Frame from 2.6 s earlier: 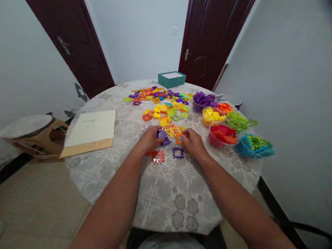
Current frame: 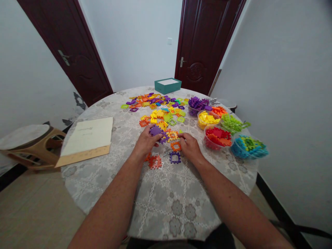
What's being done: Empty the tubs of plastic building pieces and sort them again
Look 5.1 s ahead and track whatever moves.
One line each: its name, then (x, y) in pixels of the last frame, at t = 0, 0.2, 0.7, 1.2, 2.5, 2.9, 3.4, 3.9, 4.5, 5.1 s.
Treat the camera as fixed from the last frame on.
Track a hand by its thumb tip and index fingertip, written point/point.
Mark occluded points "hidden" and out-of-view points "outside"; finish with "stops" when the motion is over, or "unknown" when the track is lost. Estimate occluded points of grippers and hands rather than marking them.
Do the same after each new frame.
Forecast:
stack of purple building pieces: (157, 131) (159, 133) (158, 131) (167, 139) (167, 137) (172, 139) (173, 139) (170, 135) (250, 117) (215, 102)
left hand: (163, 134)/(156, 124) (166, 137)/(159, 125) (165, 135)/(159, 124) (169, 143)/(170, 130) (170, 144)/(171, 134) (172, 144)/(174, 132) (174, 143)/(175, 134) (169, 136)/(169, 134) (164, 132)/(162, 132) (163, 132)/(162, 132)
right hand: (182, 139)/(176, 137) (176, 138)/(173, 135) (177, 136)/(176, 134) (173, 139)/(174, 140) (170, 147)/(169, 147) (173, 141)/(172, 134) (176, 139)/(174, 134) (173, 133)/(172, 130) (256, 115)/(255, 112) (219, 100)/(219, 99)

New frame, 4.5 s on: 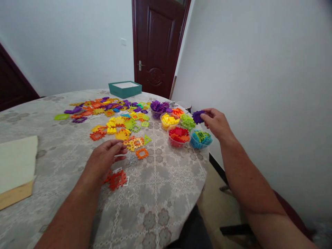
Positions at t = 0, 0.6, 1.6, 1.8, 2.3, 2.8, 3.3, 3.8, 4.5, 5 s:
stack of purple building pieces: (198, 117) (173, 106) (163, 104) (162, 104) (162, 104) (161, 105) (152, 111) (140, 151) (140, 156) (143, 153)
left hand: (125, 144)/(123, 143) (124, 143)/(123, 144) (123, 143)/(123, 145) (123, 143)/(123, 146) (123, 144)/(123, 146) (124, 145)/(124, 145) (131, 147)/(125, 134) (141, 157)/(139, 141) (144, 162)/(146, 148) (144, 161)/(142, 151)
right hand: (201, 115)/(201, 112) (176, 104)/(175, 103) unknown

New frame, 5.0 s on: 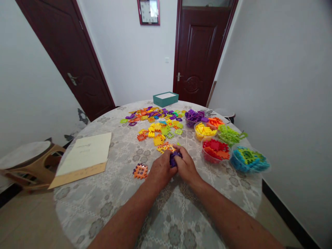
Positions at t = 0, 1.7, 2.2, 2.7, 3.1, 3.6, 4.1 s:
stack of purple building pieces: (175, 159) (183, 140) (186, 134) (182, 133) (188, 131) stops
bunch of lime green pieces: (170, 130) (170, 130) (170, 130) (172, 128) (174, 127) (175, 125) (170, 132)
left hand: (175, 167)/(174, 156) (184, 145)/(180, 138) (187, 140)/(185, 133) (182, 138)/(180, 132) (189, 135)/(186, 127) (183, 126)/(182, 121) (179, 129)/(176, 125)

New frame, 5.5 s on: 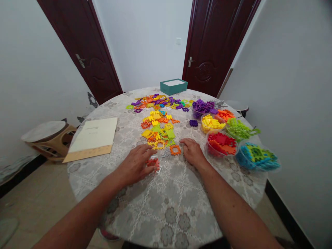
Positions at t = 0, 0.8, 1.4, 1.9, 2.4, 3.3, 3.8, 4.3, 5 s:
orange square frame piece: (175, 150) (177, 149) (167, 145) (168, 145) (167, 146) (165, 150) (170, 149) (169, 151) (166, 162)
orange window piece: (154, 165) (158, 159) (161, 145) (163, 144) (163, 148) (161, 150) (146, 154) stops
left hand: (155, 166)/(158, 154) (156, 165)/(158, 158) (157, 151)/(161, 147) (164, 146)/(162, 143) (163, 152)/(162, 143) (164, 153)/(163, 146) (147, 142)/(146, 136) (150, 137)/(149, 134) (145, 137)/(146, 134)
right hand: (186, 147)/(179, 143) (180, 148)/(180, 147) (173, 149)/(172, 146) (172, 152)/(167, 147) (171, 154)/(167, 150) (165, 159)/(163, 145) (170, 157)/(167, 145) (168, 158)/(167, 145) (166, 168)/(162, 158)

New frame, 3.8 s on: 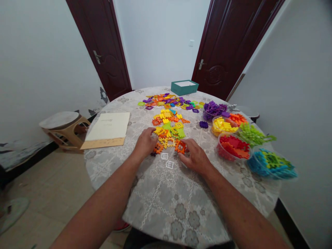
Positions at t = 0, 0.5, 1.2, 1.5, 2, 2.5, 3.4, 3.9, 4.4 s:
orange square frame piece: (181, 147) (179, 148) (176, 158) stops
yellow square piece: (159, 131) (162, 129) (156, 131) (154, 128) (154, 127) (162, 129) (175, 127) (233, 111) (228, 119)
left hand: (159, 137)/(158, 131) (161, 133)/(160, 131) (158, 132)/(158, 129) (156, 129)/(156, 126) (156, 129)/(155, 125) (160, 133)/(163, 127) (170, 133)/(171, 128) (157, 125)/(157, 123) (156, 124)/(156, 124)
right hand: (180, 154)/(179, 142) (179, 154)/(178, 142) (177, 164)/(173, 154) (173, 150)/(171, 145) (164, 144)/(165, 141) (172, 131)/(174, 132) (176, 129)/(178, 128) (236, 114)/(237, 111) (235, 117)/(234, 116)

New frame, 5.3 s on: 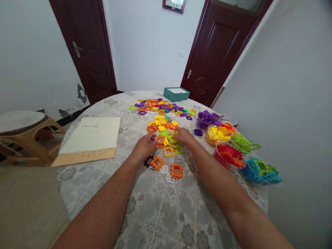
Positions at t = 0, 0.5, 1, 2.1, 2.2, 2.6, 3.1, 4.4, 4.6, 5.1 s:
yellow frame piece: hidden (176, 141) (184, 137) (166, 138) (167, 137) (203, 123) (219, 130) (220, 130) (216, 130) hidden
left hand: (157, 142)/(157, 137) (159, 145)/(159, 144) (162, 140)/(158, 140) (170, 140)/(165, 136) (171, 140)/(166, 136) (165, 137)/(162, 136) (165, 138)/(162, 137) (163, 137)/(161, 137) (155, 133)/(153, 132) (147, 133)/(147, 133)
right hand: (175, 136)/(174, 130) (173, 144)/(174, 135) (188, 130)/(186, 140) (170, 140)/(167, 136) (171, 139)/(168, 137) (209, 124)/(207, 123) (225, 130)/(221, 127) (225, 132)/(221, 129) (224, 132)/(219, 132) (185, 131)/(183, 131)

